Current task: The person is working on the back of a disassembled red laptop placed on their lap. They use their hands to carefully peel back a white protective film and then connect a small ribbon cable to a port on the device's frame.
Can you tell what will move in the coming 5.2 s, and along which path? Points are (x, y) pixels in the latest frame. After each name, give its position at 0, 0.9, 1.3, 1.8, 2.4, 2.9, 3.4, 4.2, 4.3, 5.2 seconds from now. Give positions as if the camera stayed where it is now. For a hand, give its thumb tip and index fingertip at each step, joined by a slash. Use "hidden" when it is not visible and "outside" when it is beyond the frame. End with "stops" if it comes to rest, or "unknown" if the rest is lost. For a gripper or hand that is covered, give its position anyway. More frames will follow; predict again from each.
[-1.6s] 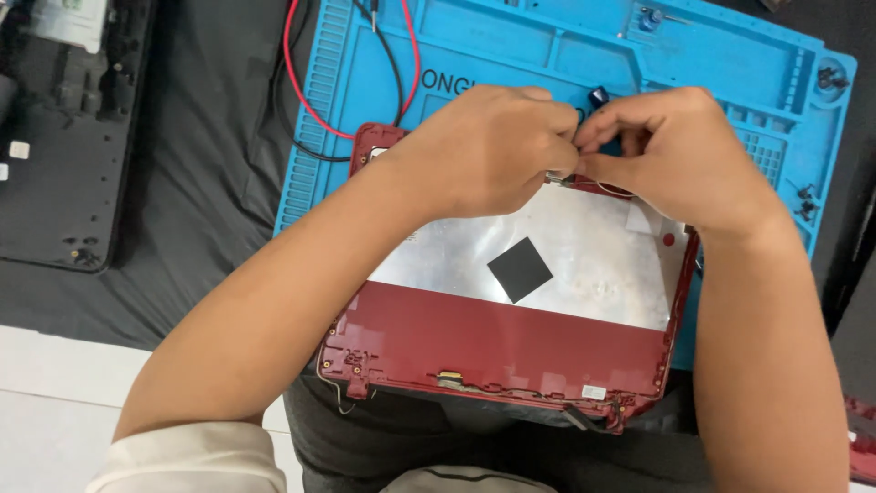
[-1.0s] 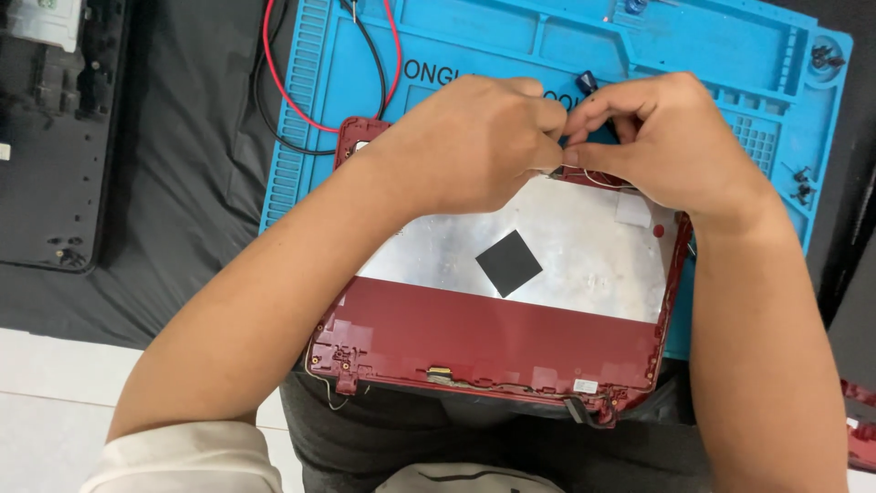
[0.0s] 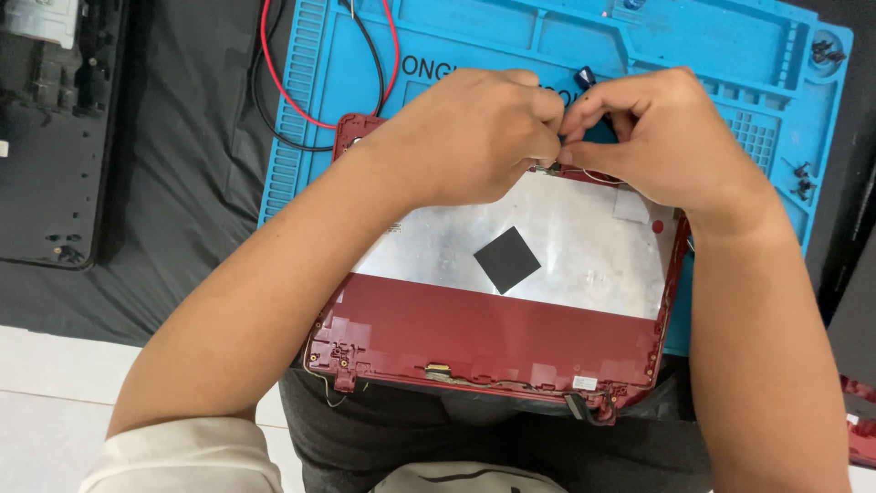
thin white antenna wire: (564, 160) (545, 160) (539, 157) (538, 159) (530, 156) (527, 155) (525, 155) (520, 152) (518, 153) (497, 149)
left hand: (524, 159)/(539, 161) (507, 146)/(537, 159) (510, 142)/(529, 155) (500, 153)/(527, 158) (495, 142)/(508, 147) (498, 145)/(509, 150) (494, 148)/(516, 152) (485, 142)/(506, 148) (481, 140)/(505, 143) (460, 139)/(483, 141)
right hand: (571, 159)/(566, 138) (563, 159)/(560, 139) (563, 154)/(560, 140) (552, 158)/(554, 144) (549, 157)/(547, 148) (543, 151)/(542, 143) (544, 155)/(542, 148) (543, 149)/(543, 140) (532, 175)/(533, 144) (509, 148)/(524, 141)

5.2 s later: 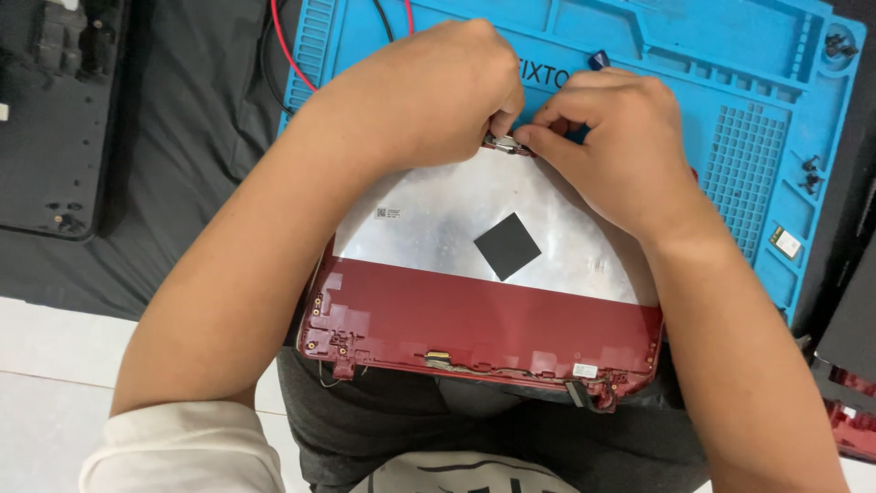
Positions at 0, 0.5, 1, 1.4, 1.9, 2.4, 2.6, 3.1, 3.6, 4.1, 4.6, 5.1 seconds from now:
thin white antenna wire: (509, 138) (506, 137) (510, 136) (507, 135) (503, 134) (488, 127) (488, 124) (486, 122) (485, 124) (483, 127) (474, 124) (464, 117)
left hand: (473, 126)/(496, 129) (465, 124)/(492, 131) (466, 120)/(492, 130) (465, 122)/(491, 129) (464, 121)/(485, 128) (455, 104)/(473, 105) (454, 101)/(475, 100) (441, 103)/(465, 106) (441, 112)/(463, 114) (438, 111)/(457, 115) (420, 126)/(448, 121) (411, 124)/(435, 123)
right hand: (521, 138)/(537, 131) (521, 125)/(533, 100) (525, 136)/(518, 114) (525, 136)/(522, 112) (511, 137)/(501, 122) (512, 125)/(509, 113) (515, 131)/(504, 124) (508, 117)/(502, 116) (500, 124)/(502, 117) (502, 127)/(506, 118) (493, 130)/(508, 120) (482, 121)/(510, 118)

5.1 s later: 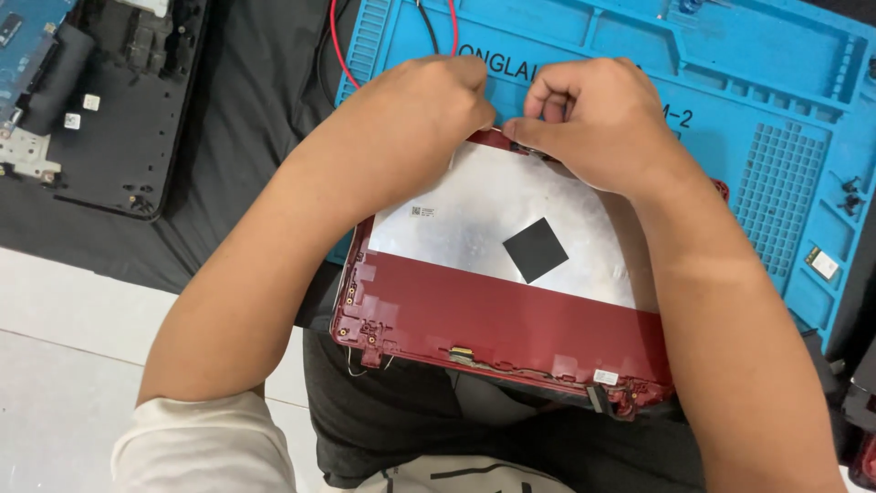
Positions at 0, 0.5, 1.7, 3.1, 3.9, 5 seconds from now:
thin white antenna wire: (495, 129) (493, 130) (484, 126) (471, 131) (459, 128) (482, 134)
left hand: (445, 134)/(468, 133) (450, 129)/(468, 131) (441, 125)/(458, 126) (421, 127)/(439, 134) (423, 119)/(446, 124) (459, 155)/(452, 141)
right hand: (513, 133)/(540, 132) (513, 134)/(538, 132) (506, 131)/(540, 125) (498, 132)/(539, 122) (489, 136)/(540, 122) (499, 132)/(534, 121)

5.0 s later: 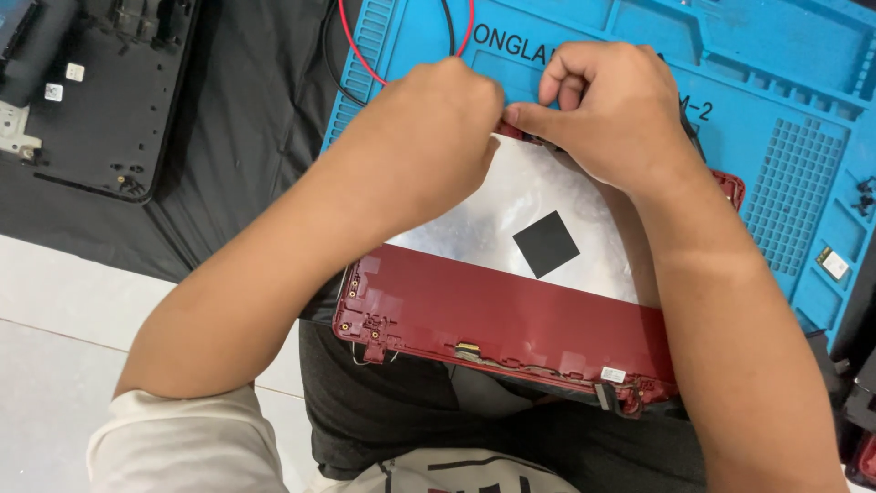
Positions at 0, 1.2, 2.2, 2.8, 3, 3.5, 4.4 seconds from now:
thin white antenna wire: (502, 120) (498, 113) (477, 123) (475, 117) (484, 121) (458, 114) (450, 111)
left hand: (479, 141)/(472, 126) (477, 141)/(455, 158) (422, 106)/(422, 106) (450, 101)/(438, 99) (437, 96)/(431, 99) (431, 95)/(437, 91) (415, 90)/(422, 94)
right hand: (518, 119)/(555, 109) (510, 130)/(559, 107) (499, 138)/(558, 111) (494, 124)/(556, 101) (511, 114)/(559, 102) (486, 136)/(462, 116) (485, 138)/(476, 125)

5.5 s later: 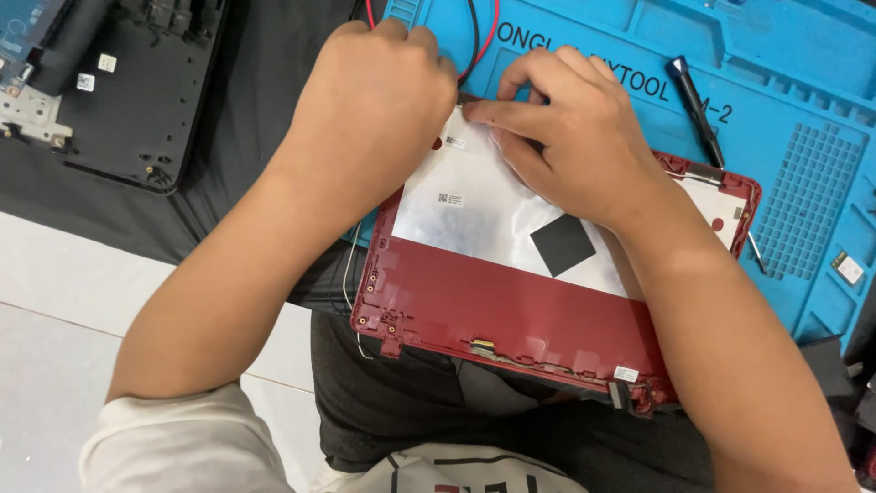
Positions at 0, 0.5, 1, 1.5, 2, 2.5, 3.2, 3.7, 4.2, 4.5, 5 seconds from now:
thin white antenna wire: (461, 105) (456, 103) (451, 100) (442, 100) (444, 101) (459, 106) (437, 100) (427, 92) stops
left hand: (416, 103)/(413, 94) (428, 114)/(427, 96) (440, 106)/(432, 98) (414, 105)/(416, 97) (417, 111)/(416, 94) (414, 113)/(429, 103) (398, 97)/(407, 83) (395, 82)/(401, 80) (387, 85)/(408, 84) (394, 79)/(415, 69) (411, 83)/(410, 80)
right hand: (498, 135)/(478, 124) (502, 137)/(476, 121) (501, 169)/(466, 120) (488, 165)/(460, 109) (481, 156)/(465, 115) (513, 152)/(477, 120) (492, 154)/(461, 114) (473, 157)/(462, 111) (468, 163)/(449, 107) stops

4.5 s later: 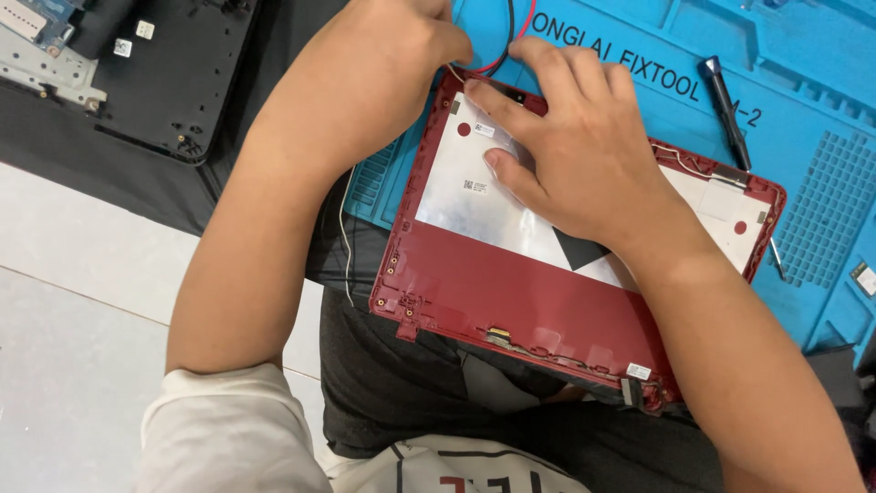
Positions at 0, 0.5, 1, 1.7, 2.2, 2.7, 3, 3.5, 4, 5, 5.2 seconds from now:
thin white antenna wire: (456, 74) (460, 77) (462, 74) (460, 75) (457, 83) (463, 89) (469, 95) (456, 86) (452, 89) (458, 96) (464, 99)
left hand: (429, 68)/(451, 59) (446, 73)/(444, 70) (434, 76)/(433, 71) (429, 69)/(427, 65) (442, 74)/(443, 66) (434, 89)/(429, 87) (436, 89)/(429, 93) (439, 81)/(427, 79) (447, 95)/(429, 91) (444, 120)/(446, 105) (451, 115)/(450, 109)
right hand: (492, 160)/(479, 101) (493, 160)/(479, 98) (490, 161)/(479, 96) (490, 163)/(479, 98) (488, 165)/(479, 96) (487, 169)/(479, 94) (489, 167)/(476, 91) (478, 126)/(480, 88) (485, 129)/(473, 97) stops

